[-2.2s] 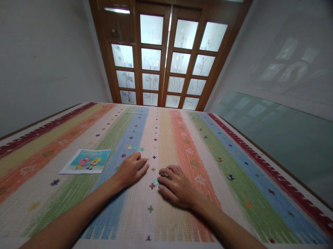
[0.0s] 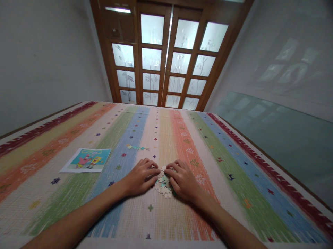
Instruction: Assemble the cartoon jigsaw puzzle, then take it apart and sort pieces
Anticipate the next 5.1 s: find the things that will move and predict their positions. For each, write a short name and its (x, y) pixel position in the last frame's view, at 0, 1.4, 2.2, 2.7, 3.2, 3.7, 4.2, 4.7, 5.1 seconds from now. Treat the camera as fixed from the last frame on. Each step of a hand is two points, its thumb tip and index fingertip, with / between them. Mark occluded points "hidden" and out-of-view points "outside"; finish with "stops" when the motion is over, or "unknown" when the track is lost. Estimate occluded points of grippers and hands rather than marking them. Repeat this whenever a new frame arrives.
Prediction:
teal and white puzzle piece: hidden hidden hidden hidden (156, 174) (148, 163) (131, 152) stops
left hand: (158, 177)/(162, 175) (127, 155)/(127, 156) (128, 153)/(126, 155) (150, 170)/(151, 173) (156, 176)/(158, 175) (148, 164)/(148, 166) (133, 152)/(131, 154) (133, 149)/(133, 151) (151, 169)/(154, 169)
right hand: (170, 177)/(164, 175) (170, 174)/(166, 175) (174, 170)/(170, 172) (171, 170)/(168, 171) (168, 172)/(167, 174) (166, 173)/(163, 175) (170, 170)/(167, 172) (170, 168)/(165, 167) (171, 168)/(169, 170)

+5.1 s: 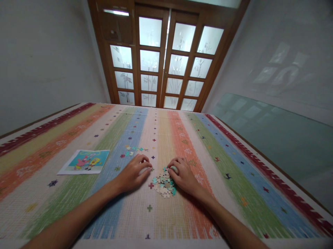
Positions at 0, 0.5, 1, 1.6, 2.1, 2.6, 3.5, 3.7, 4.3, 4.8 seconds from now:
pale blue puzzle piece: hidden hidden hidden hidden hidden (157, 178) (151, 177) (137, 156) (135, 157) (135, 154)
left hand: (150, 169)/(152, 170) (159, 179)/(162, 180) (155, 172)/(154, 176) (153, 168)/(152, 172) (153, 174)/(151, 177) (156, 183)/(158, 183) (149, 177)/(150, 180) (136, 158)/(137, 160) (136, 158)/(135, 160) (136, 156)/(135, 157)
right hand: (169, 169)/(168, 171) (169, 166)/(169, 170) (173, 163)/(172, 165) (176, 166)/(173, 167) (166, 175)/(163, 175) (169, 181)/(164, 181) (168, 191)/(165, 192) stops

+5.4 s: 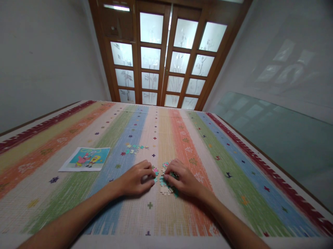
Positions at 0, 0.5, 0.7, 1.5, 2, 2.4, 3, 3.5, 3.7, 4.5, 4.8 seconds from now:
teal puzzle piece: hidden hidden hidden (161, 187) (162, 188) (159, 184) (141, 157) (141, 152) stops
left hand: (154, 181)/(156, 181) (155, 184)/(159, 183) (157, 188)/(161, 187) (157, 188)/(159, 187) (160, 192)/(164, 189) (158, 186)/(161, 183) (142, 160)/(140, 165) (141, 160)/(143, 155) (146, 163)/(148, 159) (164, 181)/(163, 183) (160, 181)/(161, 181)
right hand: (166, 176)/(167, 179) (166, 175)/(165, 178) (167, 173)/(167, 177) (171, 172)/(168, 176) (167, 176)/(165, 177) (167, 176)/(165, 178) (167, 175)/(165, 180) (166, 177)/(162, 176) (165, 178)/(162, 176) (170, 173)/(166, 176) (170, 172)/(166, 175)

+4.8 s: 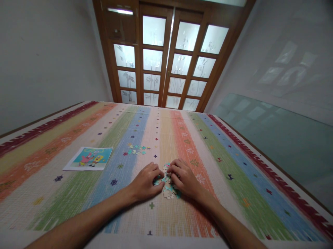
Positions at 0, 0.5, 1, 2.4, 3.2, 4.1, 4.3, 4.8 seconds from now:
teal puzzle piece: (162, 180) (151, 159) (148, 154) stops
teal puzzle piece: hidden hidden hidden (159, 174) (147, 160) (148, 157) stops
left hand: (162, 182)/(163, 181) (149, 161)/(149, 163) (148, 161)/(148, 163) (157, 175)/(159, 175) (146, 164)/(145, 167) (154, 174)/(157, 172) (156, 180)/(161, 179) (158, 183)/(162, 182)
right hand: (172, 173)/(168, 176) (172, 173)/(168, 177) (172, 173)/(167, 176) (170, 173)/(170, 176) (172, 169)/(171, 171) (170, 180)/(169, 175) stops

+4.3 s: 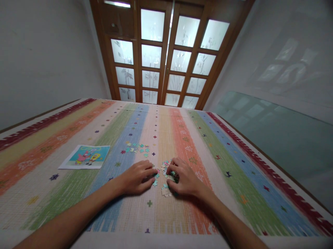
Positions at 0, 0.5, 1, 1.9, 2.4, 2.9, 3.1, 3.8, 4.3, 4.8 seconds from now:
light patterned puzzle piece: hidden hidden (162, 176) (150, 159) (139, 154) stops
cream and dark puzzle piece: hidden hidden hidden (164, 192) (164, 193) (164, 193) (164, 192) (164, 184) (161, 180) (153, 166)
left hand: (154, 178)/(159, 176) (156, 181)/(160, 179) (160, 180)/(163, 180) (147, 160)/(149, 162) (137, 155)/(138, 156) (141, 155)/(141, 157) (141, 155)/(142, 156) (149, 166)/(153, 162) (161, 180)/(159, 184) (151, 167)/(149, 171)
right hand: (171, 180)/(168, 177) (170, 179)/(168, 177) (170, 175)/(166, 177) (168, 193)/(169, 194) (166, 194)/(168, 194) (168, 192)/(168, 194) (169, 191)/(168, 194) (170, 184)/(167, 185) (165, 181)/(165, 181) (166, 177)/(164, 179)

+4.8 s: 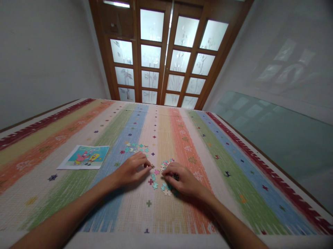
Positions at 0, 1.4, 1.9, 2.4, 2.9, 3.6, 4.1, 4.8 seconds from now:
cream and dark puzzle piece: (152, 166) (144, 165) (134, 156) stops
pale teal puzzle piece: hidden hidden hidden (163, 187) (164, 188) (130, 150) (130, 151) (130, 154)
left hand: (150, 167)/(148, 171) (144, 167)/(144, 171) (153, 182)/(154, 183) (159, 190)/(164, 188) (162, 191)/(165, 189) (129, 152)/(129, 154) (129, 154)/(128, 155) (133, 155)/(130, 157)
right hand: (165, 177)/(163, 179) (175, 176)/(169, 178) (167, 190)/(164, 187) (176, 187)/(170, 184) (175, 186)/(172, 184) (173, 191)/(169, 190) (174, 189)/(171, 189) (174, 186)/(172, 186)

